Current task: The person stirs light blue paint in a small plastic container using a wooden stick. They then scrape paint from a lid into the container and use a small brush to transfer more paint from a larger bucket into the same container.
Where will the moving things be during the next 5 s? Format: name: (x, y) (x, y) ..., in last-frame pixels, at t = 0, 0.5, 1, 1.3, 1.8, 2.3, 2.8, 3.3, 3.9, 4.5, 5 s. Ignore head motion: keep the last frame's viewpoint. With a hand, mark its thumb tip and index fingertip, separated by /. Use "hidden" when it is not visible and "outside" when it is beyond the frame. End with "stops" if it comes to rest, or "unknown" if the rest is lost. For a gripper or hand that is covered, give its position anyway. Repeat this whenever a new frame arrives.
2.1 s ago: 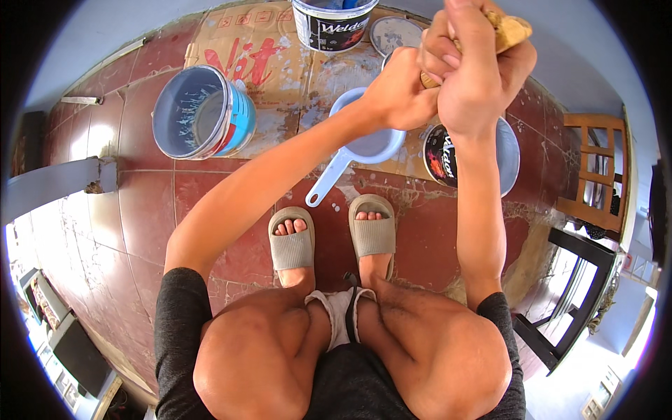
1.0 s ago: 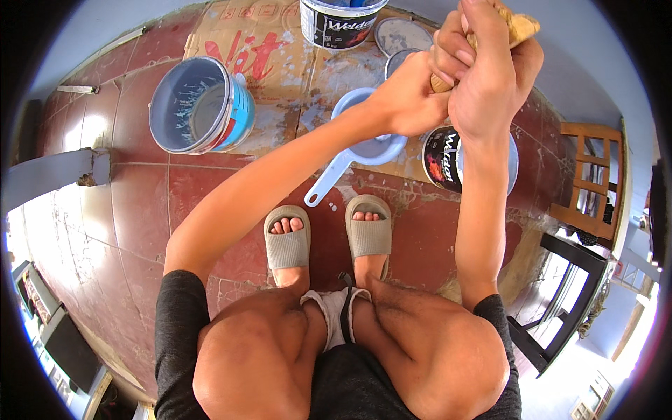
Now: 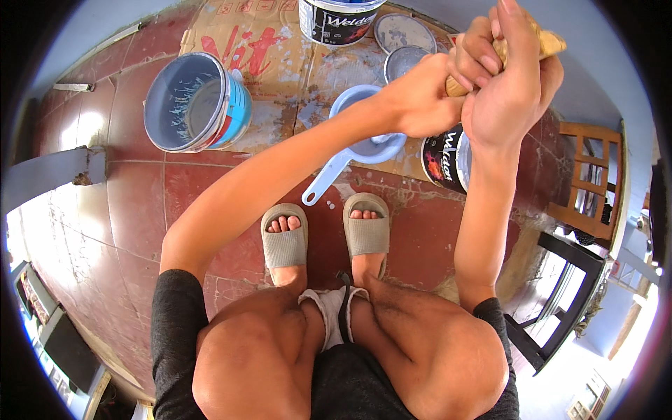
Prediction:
wooden stirring stick: (455, 86) (447, 78) (453, 80) (450, 85) (440, 90) (441, 49) (485, 122) (481, 136) (482, 135) (478, 141) (494, 136)
light blue plastic dipper with handle: (370, 143) (370, 143) (370, 143) (370, 143) (370, 143) (370, 143) (370, 143) (365, 124) stops
left hand: (475, 103)/(472, 93) (471, 94)/(463, 88) (473, 99)/(462, 96) (465, 100)/(457, 91) (458, 97)/(453, 89) (451, 63)/(440, 68) (468, 113)/(475, 102) (342, 165)/(335, 175) stops
right hand: (521, 6)/(506, 41) outside/(512, 33) (517, 3)/(503, 33) (516, 28)/(496, 38) (478, 9)/(473, 30) (439, 109)/(443, 71) (449, 116)/(476, 69) (458, 99)/(455, 135) (455, 98)/(454, 132) (452, 102)/(449, 136) (472, 102)/(467, 135)

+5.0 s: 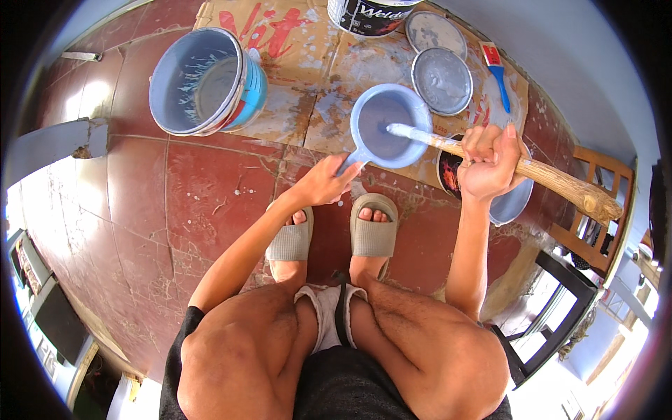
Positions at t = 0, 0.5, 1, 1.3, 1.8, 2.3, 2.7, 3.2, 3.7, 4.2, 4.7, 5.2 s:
wooden stirring stick: (523, 167) (528, 154) (509, 143) (507, 118) (492, 97) (510, 99) (514, 111) (500, 119) (520, 135) (527, 145) (503, 172) (496, 176)
right hand: (508, 128)/(495, 160) (512, 112)/(500, 147) (485, 98)/(478, 140) (482, 75)/(478, 118) (464, 62)/(463, 108) (478, 57)/(461, 96) (488, 68)/(464, 102) (482, 78)/(468, 117) (515, 92)/(492, 127) (518, 104)/(500, 143) (580, 174)/(545, 198) (566, 160)/(538, 196)

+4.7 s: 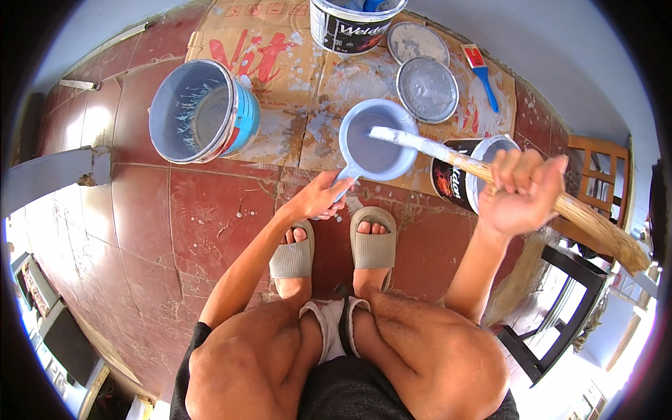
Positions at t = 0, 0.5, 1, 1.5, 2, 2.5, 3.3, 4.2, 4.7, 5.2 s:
wooden stirring stick: (485, 171) (479, 176) (512, 155) (503, 142) (496, 137) (510, 143) (493, 120) (484, 102) (480, 98) (487, 98)
right hand: (564, 162)/(531, 191) (548, 150)/(524, 190) (501, 109)/(485, 153) (486, 104)/(477, 144) (479, 100)/(471, 143) (488, 99)/(478, 141) (471, 79)/(465, 125) (462, 65)/(448, 107) (451, 63)/(432, 104) (459, 65)/(441, 105)

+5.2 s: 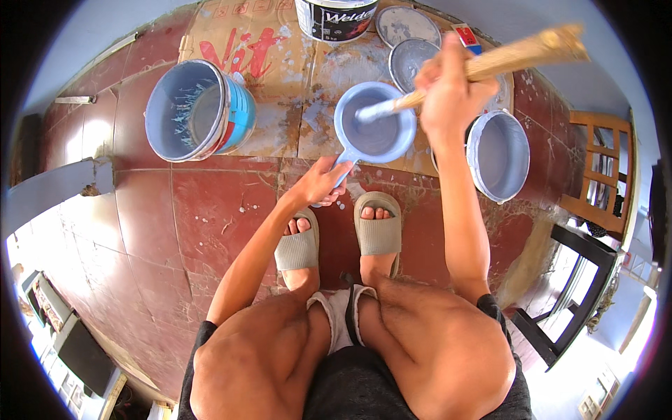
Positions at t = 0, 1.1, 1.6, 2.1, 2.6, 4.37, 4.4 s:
wooden stirring stick: (477, 68) (467, 72) (470, 72) (473, 83) (473, 81) (465, 90) (461, 88)
right hand: (444, 37)/(431, 79) (449, 39)/(449, 79) (448, 43)/(435, 86) (454, 50)/(439, 87) (446, 49)/(434, 89) (433, 58)/(421, 101) (437, 55)/(421, 96)

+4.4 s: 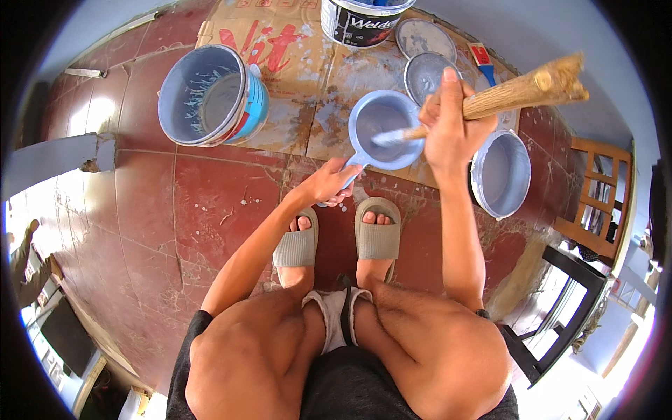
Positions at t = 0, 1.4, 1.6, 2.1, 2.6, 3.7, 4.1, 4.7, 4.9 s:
wooden stirring stick: (479, 105) (512, 103) (492, 95) (512, 138) (478, 188) (474, 184) (462, 205) (477, 193) (478, 200)
light blue plastic dipper with handle: (385, 130) (387, 129) (386, 128) (387, 129) (378, 125) (369, 128) stops
left hand: (359, 167)/(353, 180) (360, 164)/(354, 177) (360, 164)/(355, 177) (363, 167)/(355, 179) (359, 167)/(347, 171) (344, 171)/(334, 173) (348, 171)/(337, 174) stops
right hand: (460, 71)/(441, 107) (488, 66)/(475, 98) (474, 65)/(470, 103) (499, 104)/(486, 127) (458, 180)/(462, 160) (488, 201)/(479, 181) (438, 197)/(432, 179) (449, 177)/(443, 175) (450, 184)/(442, 186)

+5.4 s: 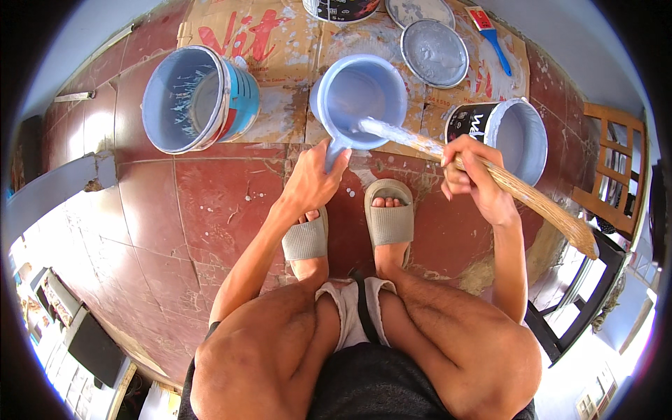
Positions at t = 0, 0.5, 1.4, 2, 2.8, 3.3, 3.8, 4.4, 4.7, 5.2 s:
wooden stirring stick: (491, 171) (504, 175) (495, 187) (493, 161) (490, 154) (504, 158) (492, 150) (496, 153) (496, 157) (503, 150)
light blue plastic dipper with handle: (360, 103) (371, 112) (369, 114) (373, 112) (371, 109) (371, 110) (373, 111) (376, 113) (375, 110) (369, 108)
left hand: (347, 155)/(334, 161) (353, 161)/(340, 167) (352, 158)/(344, 167) (355, 157)/(346, 165) (352, 152)/(340, 166) (349, 158)/(343, 159) (355, 154)/(348, 161) (354, 167)/(353, 159) (359, 151)/(347, 166) (354, 147)/(347, 166)
right hand: (463, 149)/(448, 168) (467, 148)/(465, 166) (463, 157)/(456, 176) (467, 135)/(457, 151) (463, 127)/(451, 143) (466, 130)/(460, 149) (462, 125)/(454, 145) (458, 126)/(451, 146) (458, 131)/(453, 152) (464, 126)/(457, 143)

